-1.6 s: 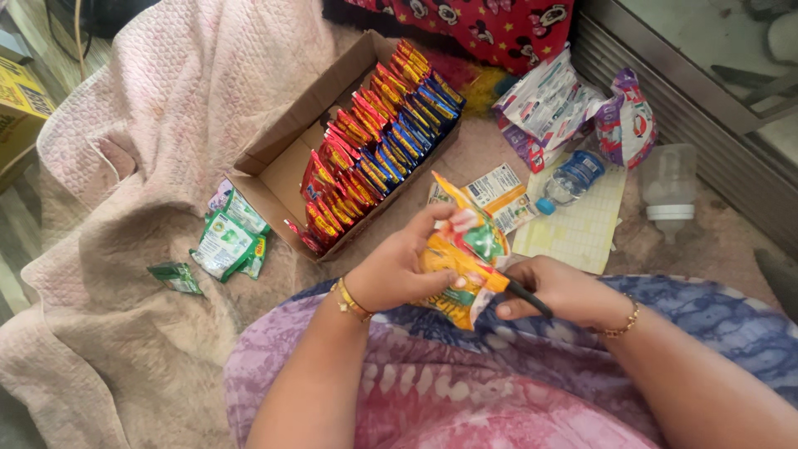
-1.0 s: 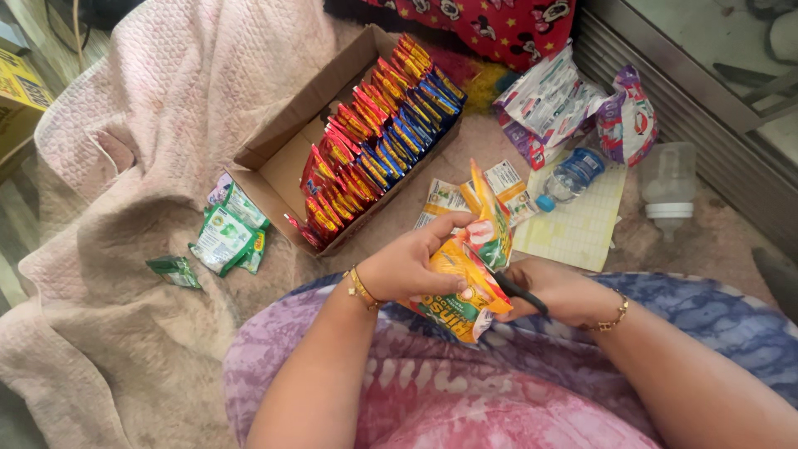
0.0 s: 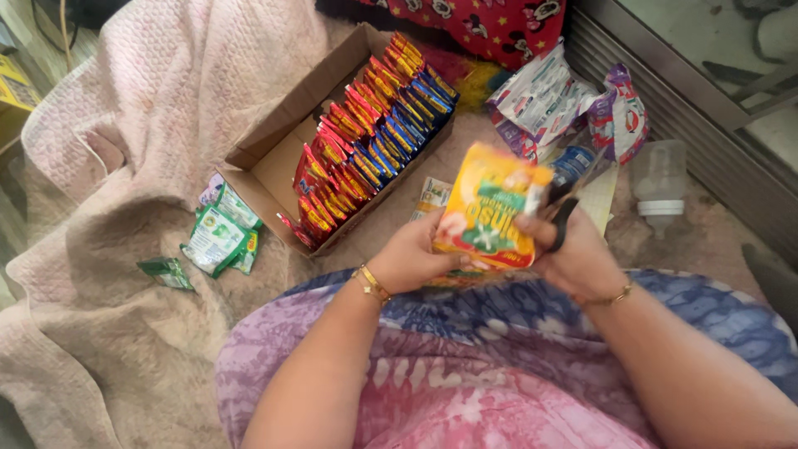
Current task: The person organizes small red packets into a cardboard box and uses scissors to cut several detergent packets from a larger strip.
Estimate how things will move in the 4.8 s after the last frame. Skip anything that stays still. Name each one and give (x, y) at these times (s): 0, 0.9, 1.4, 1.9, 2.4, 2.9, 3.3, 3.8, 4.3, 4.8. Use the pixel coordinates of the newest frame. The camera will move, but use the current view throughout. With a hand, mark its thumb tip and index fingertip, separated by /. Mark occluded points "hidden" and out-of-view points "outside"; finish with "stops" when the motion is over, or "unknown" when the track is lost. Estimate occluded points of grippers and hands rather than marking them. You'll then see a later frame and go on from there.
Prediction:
black-handled scissors: (565, 212) (531, 261) (518, 271) (510, 275) (503, 274) (498, 285) (493, 287) (522, 255) (564, 207) (546, 246)
yellow Rinso detergent packet strip: (491, 218) (453, 208) (458, 217) (462, 223) (465, 229) (480, 248) (484, 255) (463, 255) (487, 215) (443, 187)
left hand: (469, 260)/(472, 212) (436, 235)/(437, 185) (442, 245)/(442, 192) (446, 249)/(438, 194) (450, 258)/(452, 203) (466, 281)/(475, 223) (471, 292)/(487, 235) (458, 231)/(450, 198) (471, 243)/(457, 186) (422, 237)/(414, 171)
right hand: (513, 229)/(516, 208) (530, 299)/(532, 280) (514, 302)/(536, 286) (502, 304)/(527, 291) (493, 304)/(505, 297) (485, 312)/(469, 287) (488, 317)/(462, 285) (490, 294)/(466, 247) (516, 219)/(524, 189) (551, 295)/(540, 254)

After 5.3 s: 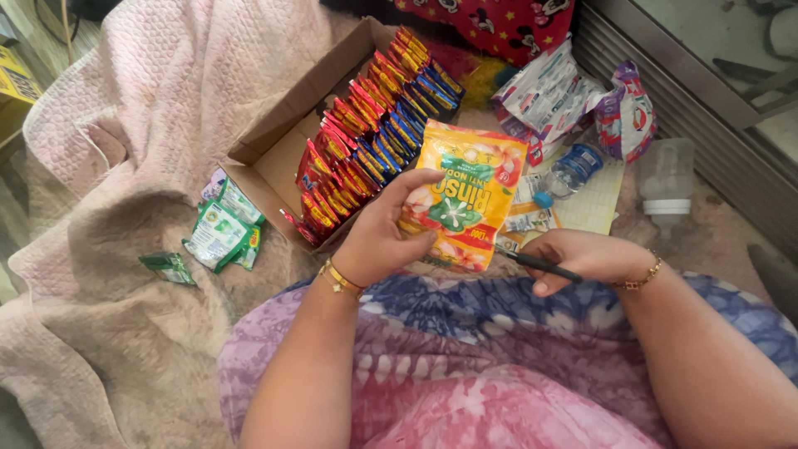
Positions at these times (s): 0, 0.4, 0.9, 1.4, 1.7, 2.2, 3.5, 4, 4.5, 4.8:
black-handled scissors: (534, 262) (523, 266) (515, 268) (513, 276) (514, 285) (512, 290) (640, 125) (584, 171) (574, 201) (607, 182)
yellow Rinso detergent packet strip: (464, 197) (467, 206) (467, 213) (478, 224) (486, 231) (499, 242) (468, 222) (459, 232) (452, 246) (452, 246)
purple and white Attack detergent packet strip: (574, 102) (574, 102) (574, 102) (574, 102) (574, 102) (574, 102) (589, 93) (517, 160) (491, 204) (492, 226)
left hand: (434, 239)/(439, 178) (437, 245)/(447, 185) (439, 247)/(448, 187) (450, 261)/(463, 196) (456, 270)/(472, 205) (464, 282)/(486, 216) (476, 246)/(464, 193) (466, 210)/(464, 182) (457, 210)/(441, 161) (465, 223)/(466, 185)
right hand: (536, 298)/(551, 280) (524, 296)/(540, 280) (519, 301)/(541, 284) (503, 305)/(510, 288) (500, 309)/(464, 261) (494, 312)/(466, 278) (628, 140)/(663, 117) (551, 183)/(576, 158) (521, 214)/(550, 172) (549, 206)/(564, 176)

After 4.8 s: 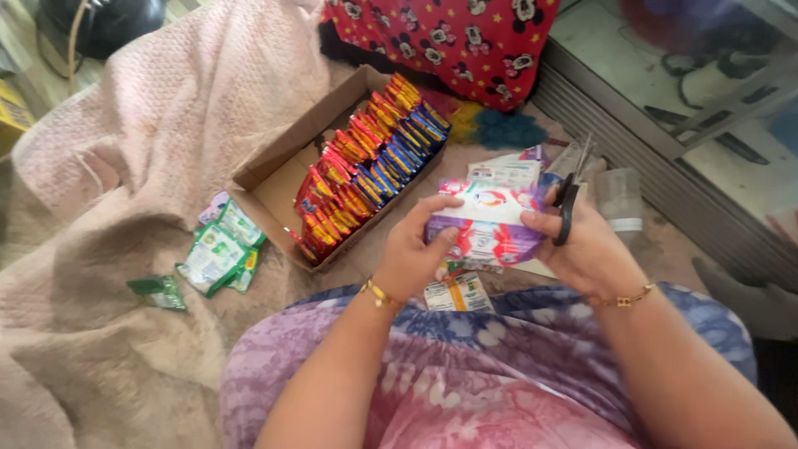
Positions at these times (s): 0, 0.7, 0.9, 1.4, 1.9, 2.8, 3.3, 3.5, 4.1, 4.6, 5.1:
black-handled scissors: (569, 197) (533, 245) (528, 238) (528, 244) (525, 250) (505, 255) (499, 256) (496, 257) (489, 256) (500, 240) (570, 204)
purple and white Attack detergent packet strip: (486, 222) (451, 201) (459, 203) (466, 207) (471, 212) (477, 217) (478, 220) (478, 223) (481, 226) (471, 226) (497, 206)
left hand: (456, 234)/(456, 202) (426, 211)/(410, 172) (431, 214)/(416, 174) (439, 220)/(429, 179) (445, 230)/(439, 188) (457, 244)/(456, 201) (461, 248)/(461, 204) (444, 237)/(451, 193) (455, 257)/(465, 213) (442, 228)/(424, 176) (455, 242)/(454, 221)
right hand: (525, 217)/(535, 194) (545, 271)/(536, 265) (536, 259)/(539, 260) (536, 266)/(539, 264) (532, 273)/(535, 272) (507, 272)/(512, 279) (501, 274)/(498, 280) (498, 277)/(507, 280) (494, 276)/(480, 273) (492, 278)/(484, 248) (526, 219)/(522, 197)

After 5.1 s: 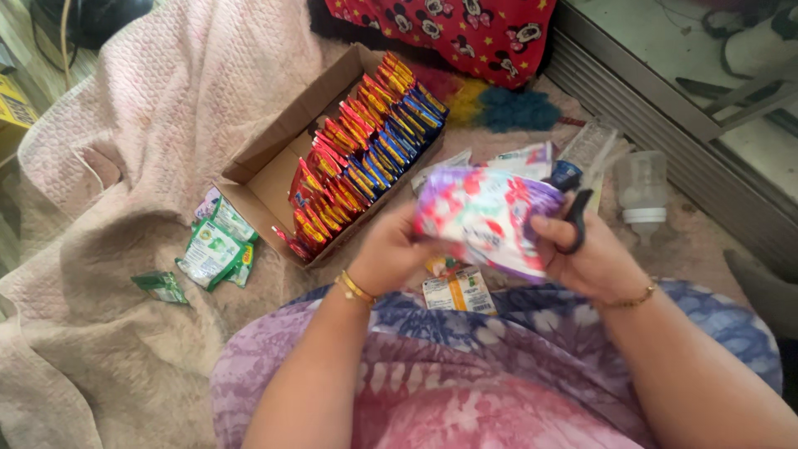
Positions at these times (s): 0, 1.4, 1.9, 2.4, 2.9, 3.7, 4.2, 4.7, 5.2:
black-handled scissors: (581, 206) (540, 249) (528, 256) (513, 259) (507, 266) (498, 264) (486, 269) stops
purple and white Attack detergent packet strip: (486, 221) (444, 230) (443, 234) (439, 237) (441, 243) (443, 243) (454, 249) (457, 255) (458, 259)
left hand: (448, 249)/(449, 223) (426, 237)/(421, 189) (423, 239)/(422, 192) (422, 239)/(423, 194) (434, 250)/(433, 200) (434, 249)/(437, 201) (446, 265)/(457, 213) (450, 267)/(465, 219) (446, 269)/(466, 221)
right hand: (529, 224)/(527, 196) (547, 279)/(549, 267) (533, 286)/(541, 274) (513, 284)/(521, 281) (507, 291)/(517, 284) (491, 285)/(504, 284) (487, 294)/(478, 290) (486, 300)/(481, 291) (491, 302)/(490, 293)

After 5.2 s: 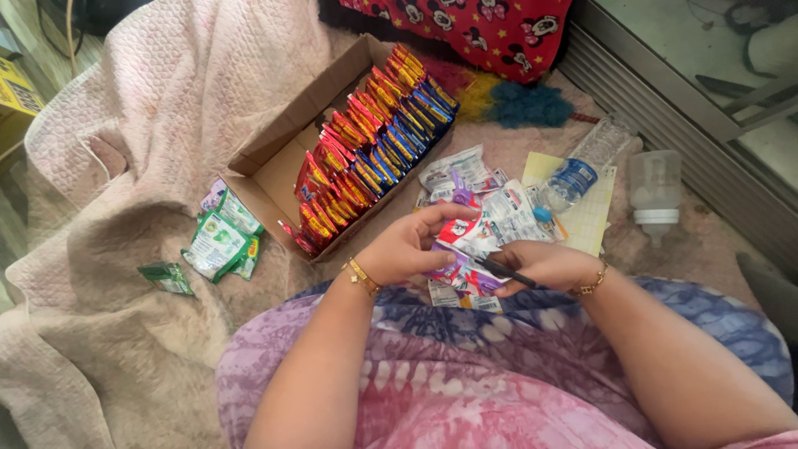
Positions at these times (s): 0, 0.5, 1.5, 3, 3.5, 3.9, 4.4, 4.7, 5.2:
black-handled scissors: (493, 266) (489, 265) (572, 202) (539, 251) (525, 258) (524, 264) (520, 265) (506, 261) (517, 271)
purple and white Attack detergent packet strip: (465, 253) (464, 261) (465, 224) (451, 218) (452, 224) (461, 227) (465, 233) (467, 236) (475, 240)
left hand: (453, 263)/(474, 216) (452, 280)/(475, 210) (442, 230)/(445, 193) (420, 233)/(427, 183) (423, 239)/(433, 187) (432, 245)/(444, 193) (452, 245)/(457, 203) (460, 256)/(461, 209) (467, 271)/(473, 227)
right hand: (496, 298)/(496, 289) (487, 296)/(492, 285) (524, 218)/(527, 199) (539, 285)/(560, 268) (522, 287)/(544, 276) (516, 292)/(533, 279) (503, 289)/(504, 283) (503, 288)/(511, 288) (500, 294)/(478, 269)

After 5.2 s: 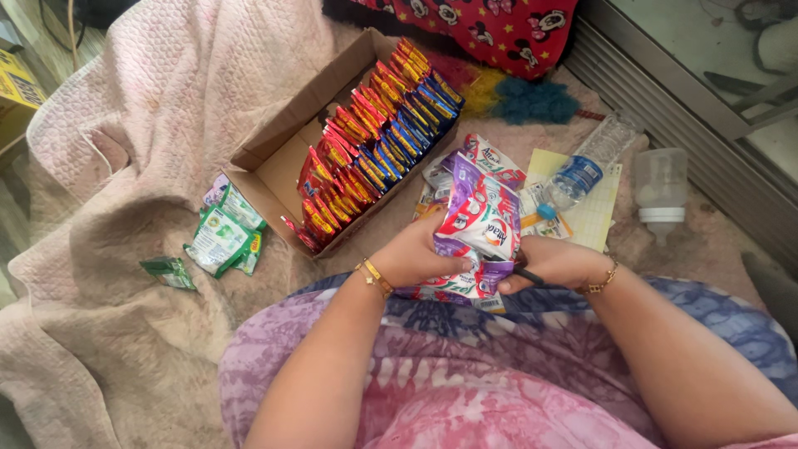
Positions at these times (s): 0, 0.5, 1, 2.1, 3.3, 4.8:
black-handled scissors: (519, 268) (511, 252) (504, 261) (544, 202) (521, 252) (510, 265)
purple and white Attack detergent packet strip: (476, 237) (472, 248) (474, 265) (442, 198) (445, 195) (456, 210)
left hand: (468, 268)/(475, 224) (460, 242)/(444, 194) (480, 274)/(488, 218) (418, 197)/(409, 174) (415, 226)/(411, 182) (438, 245)/(443, 196)
right hand: (501, 291)/(480, 266) (505, 289)/(491, 268) (495, 292)/(469, 253) (528, 227)/(532, 194) (527, 283)/(534, 273) (502, 280)/(509, 285)

